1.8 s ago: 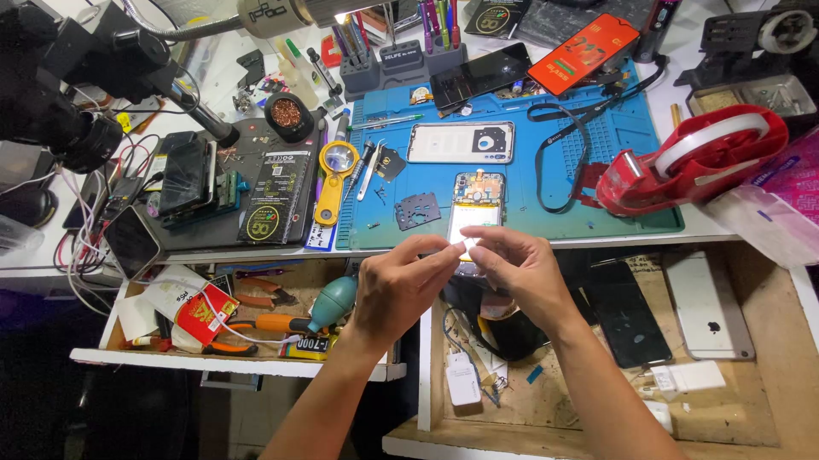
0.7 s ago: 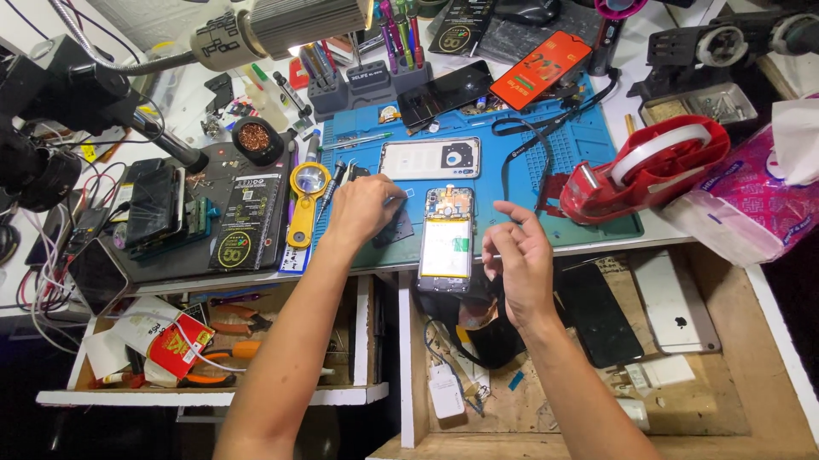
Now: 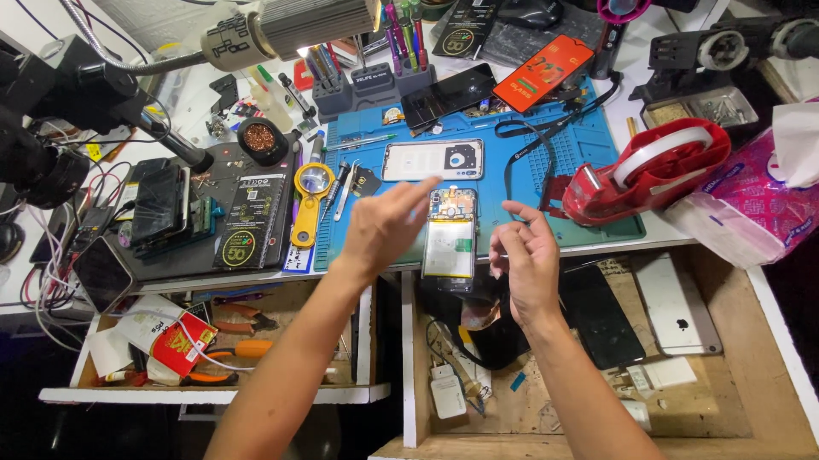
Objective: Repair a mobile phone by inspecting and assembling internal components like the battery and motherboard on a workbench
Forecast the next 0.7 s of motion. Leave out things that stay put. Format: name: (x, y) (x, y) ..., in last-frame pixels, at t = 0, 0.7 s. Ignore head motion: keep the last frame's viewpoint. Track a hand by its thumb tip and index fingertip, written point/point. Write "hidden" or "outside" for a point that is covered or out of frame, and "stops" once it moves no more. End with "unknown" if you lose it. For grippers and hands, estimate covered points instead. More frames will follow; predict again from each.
left hand: (425, 206)/(444, 183) (534, 400)/(518, 393)
right hand: (502, 230)/(504, 206) (518, 220)/(517, 204)

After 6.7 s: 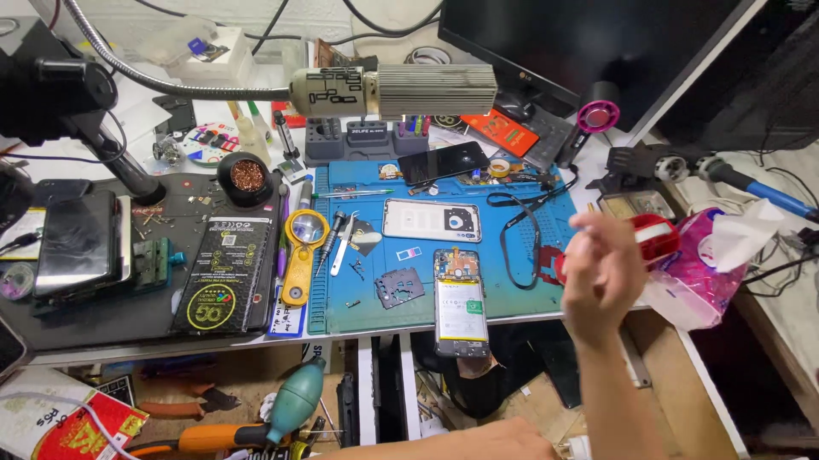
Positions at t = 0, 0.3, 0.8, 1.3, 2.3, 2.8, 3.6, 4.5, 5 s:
left hand: outside outside outside outside outside/(547, 458) (548, 438)/(535, 435) (551, 435)/(537, 432) (551, 433)/(533, 431) (551, 436)/(544, 441)
right hand: (586, 240)/(579, 234) (498, 302)/(489, 293) (502, 303)/(496, 281) (508, 298)/(500, 273) (512, 297)/(503, 274) (516, 293)/(507, 269) stops

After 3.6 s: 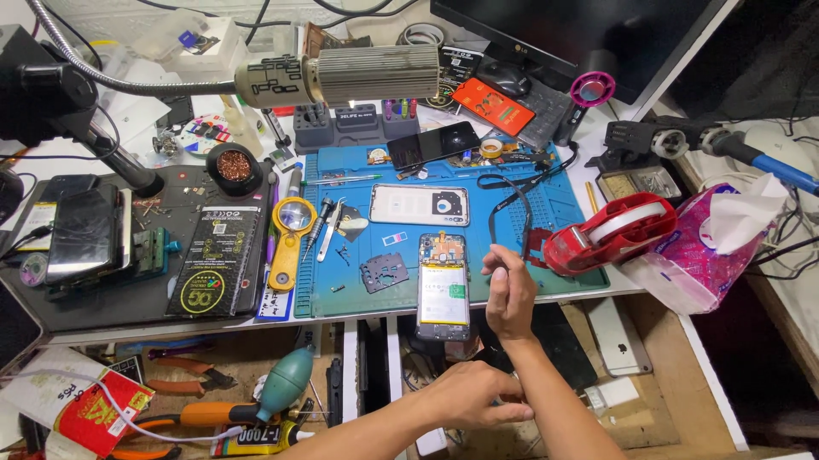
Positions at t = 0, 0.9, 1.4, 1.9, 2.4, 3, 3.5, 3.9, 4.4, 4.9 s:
opened phone with exposed battery and motherboard: (443, 285) (443, 285) (443, 285) (443, 285) (443, 285) (443, 285) (440, 281) (448, 269) (466, 263) (485, 252)
left hand: (528, 412)/(518, 409) (529, 411)/(514, 409) (530, 414)/(525, 418) (520, 401)/(518, 414) (487, 370)/(500, 350) (474, 327)/(484, 319) (453, 311)/(479, 314) (459, 306)/(483, 310) (464, 308)/(486, 323) (456, 301)/(467, 300)
right hand: (500, 271)/(492, 250) (501, 269)/(494, 248) (499, 267)/(491, 247) (496, 268)/(489, 247) (498, 266)/(490, 246) (500, 262)/(492, 241) (506, 256)/(493, 240) (476, 261)/(498, 218) (474, 265)/(526, 208) (497, 253)/(550, 211)

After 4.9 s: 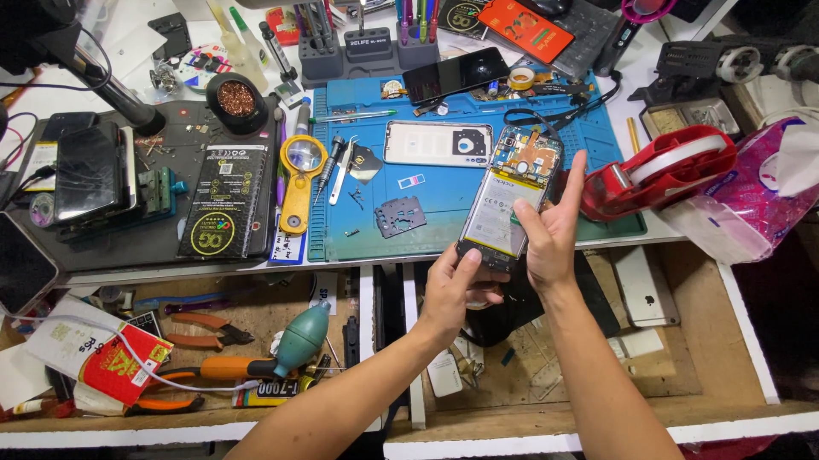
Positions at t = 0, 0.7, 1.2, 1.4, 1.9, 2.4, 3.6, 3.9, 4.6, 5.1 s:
opened phone with exposed battery and motherboard: (511, 198) (508, 200) (503, 209) (500, 216) (503, 214) (526, 197) (524, 200) (519, 203) (519, 204) (512, 206)
left hand: (475, 251)/(487, 250) (482, 254)/(485, 256) (489, 261)/(493, 259) (497, 266)/(500, 265) (498, 270)/(502, 265) (475, 260)/(470, 236) (480, 255)/(482, 263) (483, 261)/(483, 269) (481, 256)/(497, 258) (497, 267)/(500, 262)
right hand: (522, 200)/(586, 152) (522, 200)/(585, 155) (515, 205)/(571, 149) (517, 207)/(556, 156) (515, 208)/(559, 157) (541, 190)/(603, 144) (537, 194)/(592, 143) (524, 200)/(573, 151) (535, 197)/(583, 150) (527, 200)/(584, 158)

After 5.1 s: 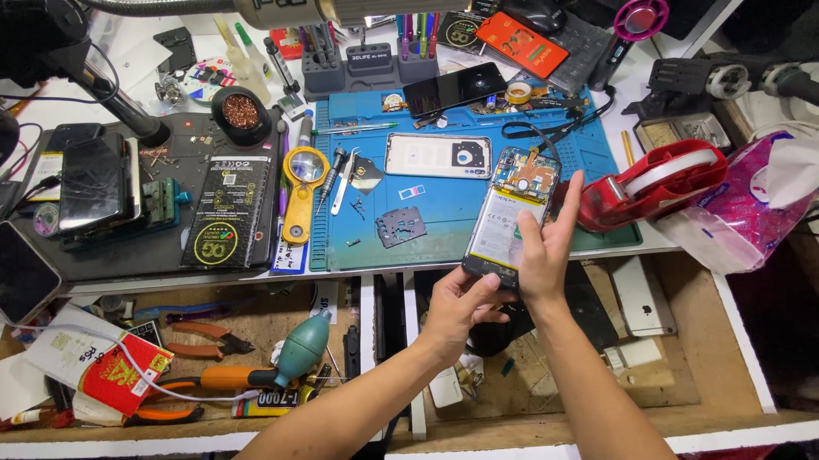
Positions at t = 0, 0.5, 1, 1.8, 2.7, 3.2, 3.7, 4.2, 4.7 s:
opened phone with exposed battery and motherboard: (512, 217) (497, 214) (499, 205) (453, 213) (493, 240) stops
left hand: (498, 277)/(500, 272) (473, 253)/(472, 257) (472, 248)/(395, 172) (457, 266)/(417, 144) (479, 282)/(488, 181) (472, 281)/(498, 190) (469, 276)/(497, 191) stops
right hand: (527, 211)/(582, 171) (512, 222)/(567, 170) (496, 224)/(493, 196) (465, 262)/(469, 198) (553, 214)/(550, 214) (553, 217)/(548, 209) (547, 216)/(544, 207) (534, 222)/(531, 215) (550, 220)/(544, 221)

